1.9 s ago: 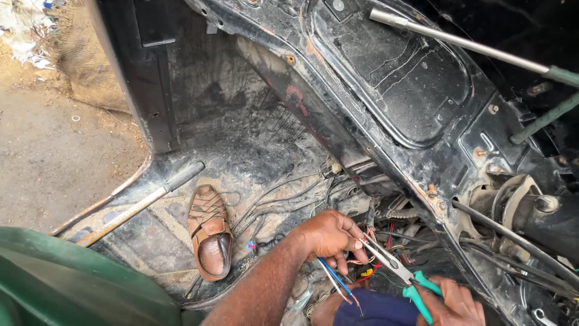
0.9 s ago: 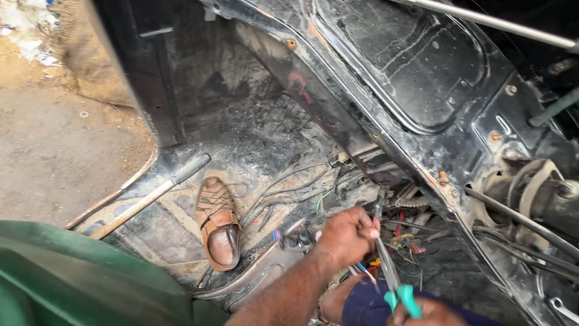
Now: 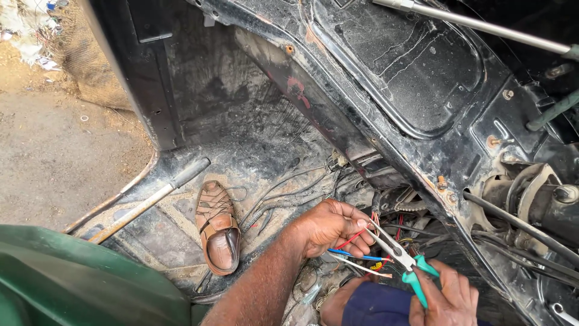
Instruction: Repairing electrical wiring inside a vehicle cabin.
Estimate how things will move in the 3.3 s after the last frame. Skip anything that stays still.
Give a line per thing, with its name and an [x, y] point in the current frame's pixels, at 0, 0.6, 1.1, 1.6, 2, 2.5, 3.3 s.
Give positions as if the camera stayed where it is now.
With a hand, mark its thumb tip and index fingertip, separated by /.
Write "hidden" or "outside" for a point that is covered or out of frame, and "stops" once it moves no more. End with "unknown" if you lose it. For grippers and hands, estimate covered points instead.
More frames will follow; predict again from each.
green-handled long-nose pliers: [407, 263] [380, 269] [388, 265] [382, 260] [384, 260] [391, 251] [381, 267]
multicolored wire bundle with white connector: [355, 253] [350, 256] [350, 247] [351, 243] [353, 244] [348, 241] [359, 241]
left hand: [366, 222]/[371, 228] [358, 233]/[359, 229] [360, 218]/[363, 221] [363, 214]/[363, 216] [359, 220]/[359, 220] [362, 215]/[366, 216] [363, 216]/[363, 219]
right hand: [417, 303]/[413, 267] [404, 322]/[400, 316] [390, 302]/[386, 276] [385, 302]/[376, 289] [411, 308]/[381, 287] [395, 285]/[391, 255] [390, 315]/[375, 283]

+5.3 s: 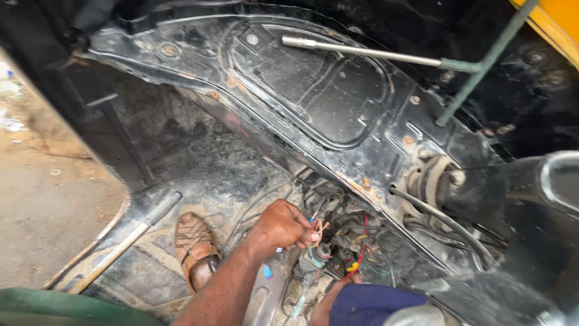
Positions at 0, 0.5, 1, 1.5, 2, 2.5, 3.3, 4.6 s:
multicolored wire bundle with white connector: [315, 232] [312, 238] [313, 247] [301, 245] [306, 251] [314, 232] [305, 230] [311, 231]
left hand: [316, 236]/[312, 232] [314, 244]/[309, 236] [322, 245]/[313, 241] [321, 234]/[316, 232] [323, 237]/[322, 237] [312, 243]/[310, 235] [299, 220]/[296, 223] [312, 233]/[298, 231]

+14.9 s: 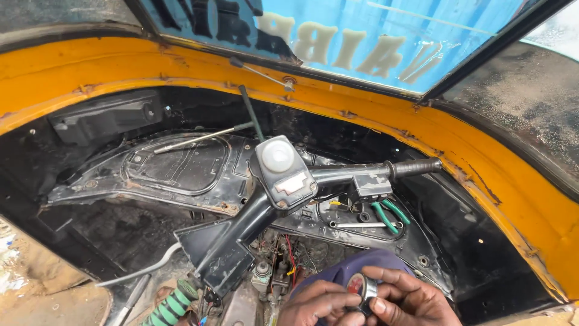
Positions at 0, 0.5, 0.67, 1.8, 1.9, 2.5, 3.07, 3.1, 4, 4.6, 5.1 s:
black electrical tape roll: [361, 291] [353, 285] [375, 272] [353, 324] [343, 324] [335, 308] [365, 294] [365, 296] [364, 292] [359, 292] [358, 298]
clear plastic tape wrapper: hidden hidden hidden [385, 308] outside hidden hidden hidden hidden hidden hidden
left hand: [358, 315]/[358, 297] [360, 317]/[345, 314] [349, 324]/[336, 317] [345, 320]/[355, 303] [338, 315]/[346, 300] [329, 300]/[337, 281] [353, 304]/[355, 283] [356, 305]/[360, 289] [360, 316]/[363, 284] [350, 312]/[359, 286] [357, 313]/[361, 299]
right hand: [380, 302]/[365, 270] [376, 282]/[361, 267] [393, 255]/[378, 252] outside/[350, 301] outside/[357, 318] outside [377, 303]/[367, 277] [379, 299]/[368, 275] [382, 269]/[362, 274] [376, 278]/[358, 269] [374, 297]/[360, 281]

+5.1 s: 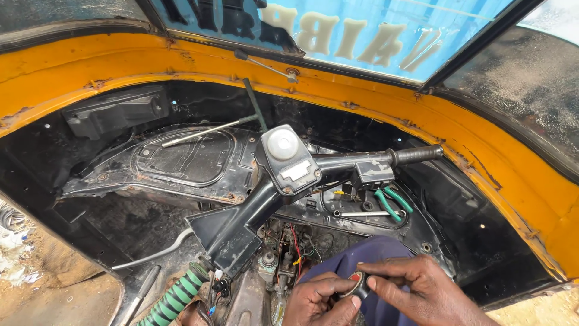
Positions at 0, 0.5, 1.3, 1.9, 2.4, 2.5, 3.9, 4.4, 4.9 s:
black electrical tape roll: [356, 286] [355, 285] [353, 283] [347, 278] [337, 270] [335, 268] [323, 254] stops
left hand: [354, 301]/[359, 287] [359, 304]/[361, 288] [358, 303]/[359, 285] [354, 299]/[355, 279] [342, 288]/[346, 267] [341, 289]/[345, 267] [340, 275]/[335, 253] [342, 274]/[334, 257] [343, 278]/[337, 252]
right hand: [371, 285]/[357, 270] [369, 293]/[358, 279] [368, 290]/[356, 271] [365, 286]/[354, 263] [356, 276]/[347, 257] [353, 273]/[343, 255] [350, 262]/[345, 250] [347, 262]/[352, 252] [355, 251]/[352, 251]

